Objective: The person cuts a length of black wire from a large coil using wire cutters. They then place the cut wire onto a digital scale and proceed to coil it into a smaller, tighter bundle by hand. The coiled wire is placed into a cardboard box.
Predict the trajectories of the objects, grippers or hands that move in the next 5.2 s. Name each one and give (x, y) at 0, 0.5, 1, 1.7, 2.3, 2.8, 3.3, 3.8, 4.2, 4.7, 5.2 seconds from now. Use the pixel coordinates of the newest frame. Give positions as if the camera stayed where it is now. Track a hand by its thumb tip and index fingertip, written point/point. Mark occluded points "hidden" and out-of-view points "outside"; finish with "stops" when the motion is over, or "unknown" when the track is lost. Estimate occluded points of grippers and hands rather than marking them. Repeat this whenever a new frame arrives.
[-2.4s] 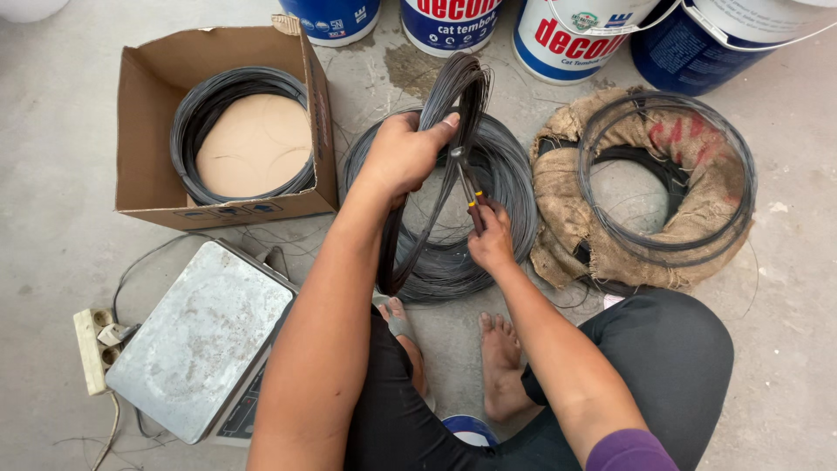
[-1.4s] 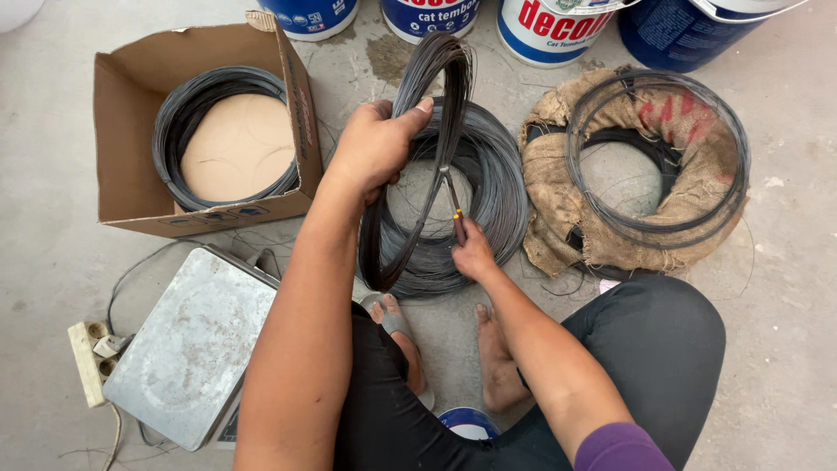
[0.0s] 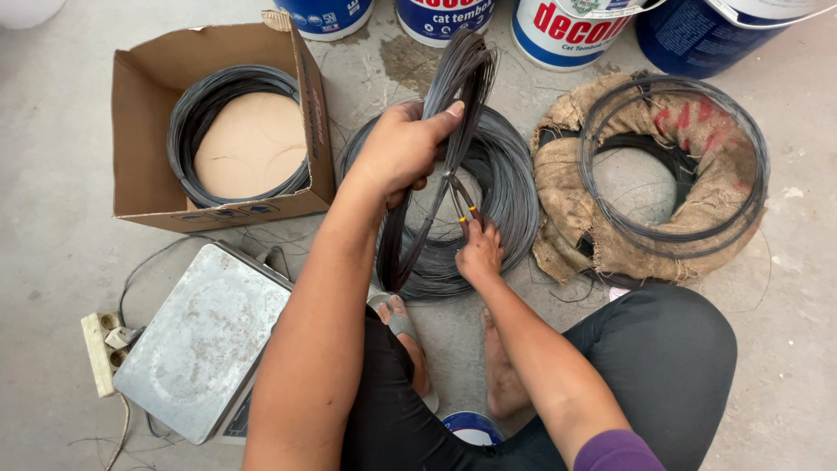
small black wire coil: (435, 160) (437, 164) (438, 160) (424, 159) (416, 156) (415, 156) (395, 181) (299, 244) (191, 317) (94, 438) (85, 427)
red-handled wire cutters: (466, 213) (475, 209) (474, 213) (470, 215) (488, 218) (507, 235) stops
left hand: (459, 106)/(450, 130) (476, 104)/(455, 120) (473, 97)/(448, 110) (448, 84)/(442, 105) (446, 90)/(426, 104) (420, 107)/(411, 130) (388, 166)/(380, 172) (242, 258)/(239, 247) (109, 347)/(107, 340) (58, 418)/(50, 403) (13, 444)/outside
right hand: (467, 250)/(469, 228) (470, 245)/(477, 221) (474, 243)/(477, 224) (474, 246)/(471, 226) (480, 238)/(483, 215) (488, 248)/(519, 233) (422, 137)/(515, 28) (356, 156)/(342, 138) (206, 253)/(209, 233) (86, 384)/(46, 372) (118, 372)/(104, 324)

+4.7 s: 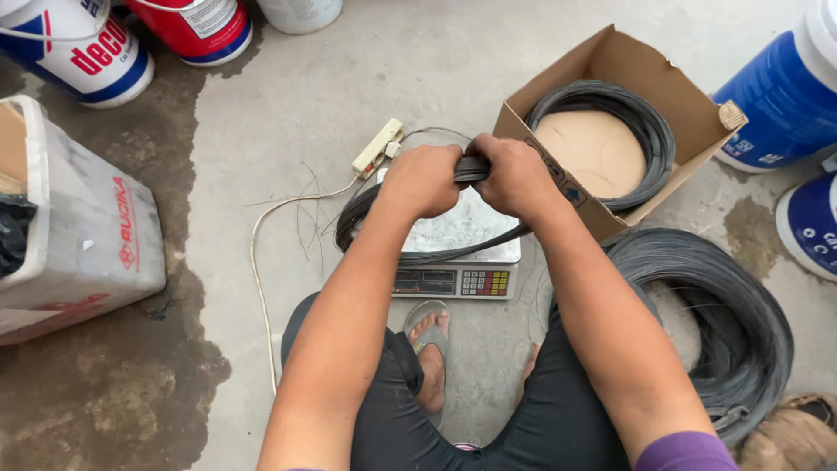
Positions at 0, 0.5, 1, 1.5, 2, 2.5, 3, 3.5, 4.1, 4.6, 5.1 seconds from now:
small black wire coil: (438, 209) (434, 198) (451, 201) (445, 201) (446, 199) (440, 204) (445, 203) (446, 200) (445, 213) (490, 189) (503, 181)
left hand: (455, 183)/(454, 170) (431, 169)/(423, 152) (449, 179)/(441, 165) (453, 181)/(445, 166) (460, 186)/(454, 165) (455, 201)/(456, 175) (462, 196)/(463, 170) (464, 196)/(451, 174) (493, 220)/(496, 193) (453, 167)/(446, 163) (483, 161)/(472, 153)
right hand: (474, 183)/(471, 155) (475, 193)/(497, 163) (463, 194)/(492, 178) (474, 200)/(484, 180) (467, 188)/(476, 185) (480, 196)/(482, 186) (485, 182)/(483, 192) (504, 193)/(496, 191) (526, 185)/(519, 165) (577, 164)/(586, 148) (562, 153)/(568, 136)

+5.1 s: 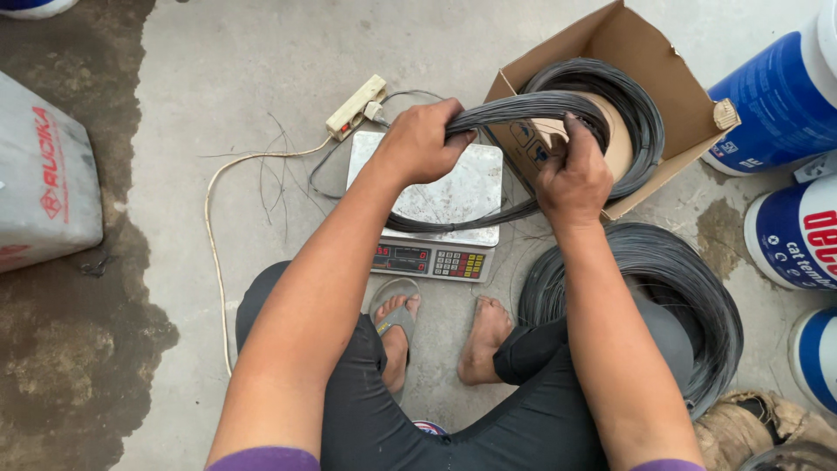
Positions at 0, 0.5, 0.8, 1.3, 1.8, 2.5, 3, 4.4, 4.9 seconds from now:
small black wire coil: (490, 162) (500, 178) (519, 170) (505, 158) (482, 174) (524, 166) (518, 172) (534, 159) (525, 162)
left hand: (471, 138)/(460, 126) (500, 159)/(495, 143) (476, 157)/(459, 156) (506, 140)/(480, 132) (496, 152)/(500, 154) (487, 134)/(468, 130) (481, 138)/(464, 135) (532, 106)/(487, 134) (526, 110)/(475, 134)
right hand: (558, 137)/(568, 119) (532, 155)/(532, 123) (583, 136)/(602, 112) (606, 126)/(612, 112) (535, 161)/(560, 98) (604, 160)/(615, 121) (590, 158)/(603, 148) (599, 160)/(620, 142) (590, 159)/(589, 172)

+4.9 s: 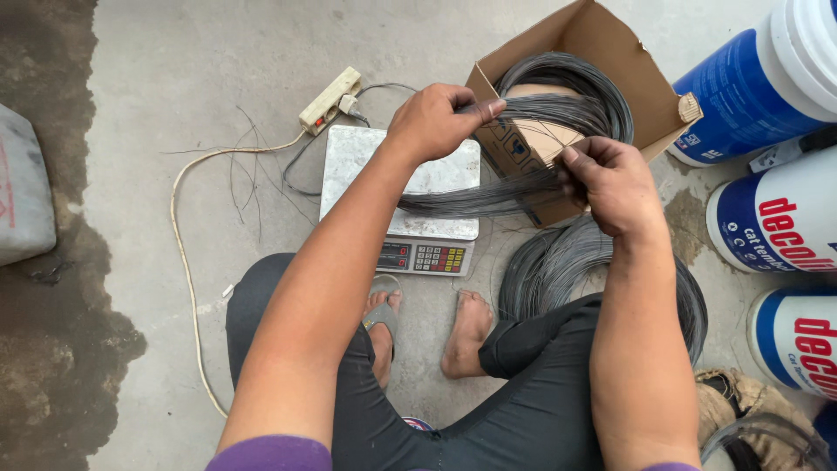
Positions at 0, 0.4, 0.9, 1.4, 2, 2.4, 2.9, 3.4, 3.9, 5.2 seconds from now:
small black wire coil: (504, 154) (496, 162) (507, 187) (501, 191) (511, 174) (493, 169) (497, 191) (499, 178) (503, 167) (496, 174)
left hand: (503, 102)/(453, 126) (519, 115)/(494, 131) (536, 169)/(498, 166) (521, 178)/(526, 151) (514, 148)/(492, 142) (496, 130)/(473, 139) (515, 179)/(484, 160) (500, 152)/(466, 145) (497, 136)/(468, 137) (491, 150)/(466, 145)
right hand: (565, 150)/(565, 163) (590, 162)/(584, 162) (547, 129)/(545, 126) (520, 155)/(501, 153) (458, 191)/(474, 163) (524, 163)/(533, 164) (490, 135)/(504, 124) (517, 81)/(522, 78) (466, 180)/(469, 184) (473, 209)/(494, 159)

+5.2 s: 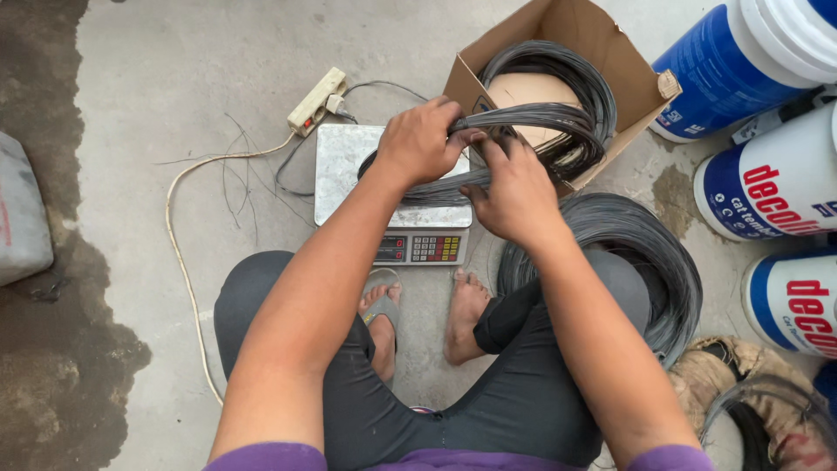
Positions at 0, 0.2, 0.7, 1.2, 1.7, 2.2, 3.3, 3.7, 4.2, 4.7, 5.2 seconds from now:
small black wire coil: (484, 154) (481, 157) (478, 167) (468, 153) (473, 139) (484, 174) (479, 154) (478, 170) (473, 171) (482, 159) (485, 175)
left hand: (477, 131)/(452, 129) (476, 135)/(453, 127) (489, 146)/(458, 133) (475, 133)/(452, 122) (451, 112)/(435, 113) (496, 157)/(464, 147) (477, 132)/(448, 127) (500, 164)/(469, 140) (481, 156)/(467, 129) (482, 140)/(465, 129) (502, 163)/(465, 146)
right hand: (464, 190)/(481, 140) (451, 175)/(455, 179) (485, 106)/(493, 100) (482, 132)/(481, 116) (464, 160)/(468, 160) (486, 105)/(501, 91) (464, 176)/(467, 182) (510, 106)/(507, 99) (465, 118)/(455, 116) (463, 176)/(480, 146) (522, 144)/(520, 133)

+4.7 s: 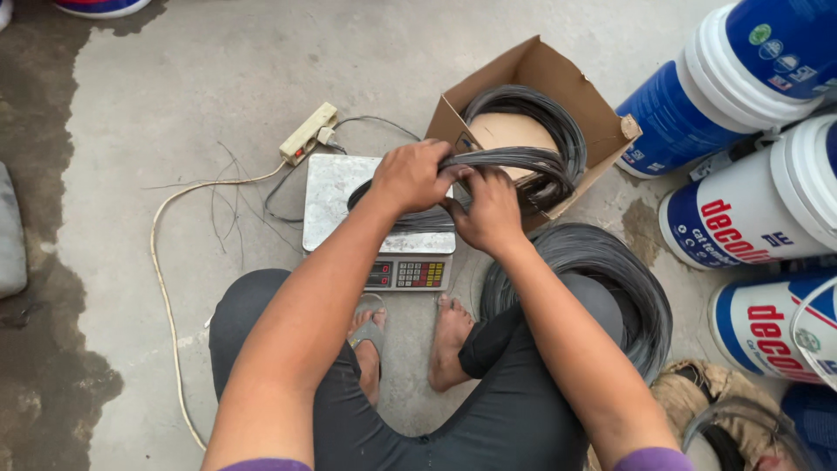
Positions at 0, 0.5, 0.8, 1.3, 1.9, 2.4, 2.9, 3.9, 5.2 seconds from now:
small black wire coil: (464, 190) (467, 203) (460, 205) (456, 193) (465, 209) (459, 210) (461, 197) (458, 205) (460, 190)
left hand: (465, 172)/(450, 162) (483, 193)/(449, 177) (478, 195)/(451, 172) (468, 179)/(446, 167) (478, 202)/(446, 180) (471, 199)/(463, 170) (468, 184)/(456, 171) (461, 198)/(456, 177) (474, 178)/(454, 171)
right hand: (447, 205)/(463, 178) (501, 177)/(499, 167) (464, 160)/(477, 151) (484, 196)/(479, 186) (496, 185)/(499, 182) (463, 175)/(471, 171) (455, 228)/(473, 192) (452, 164)/(445, 164) (478, 162)/(482, 158)

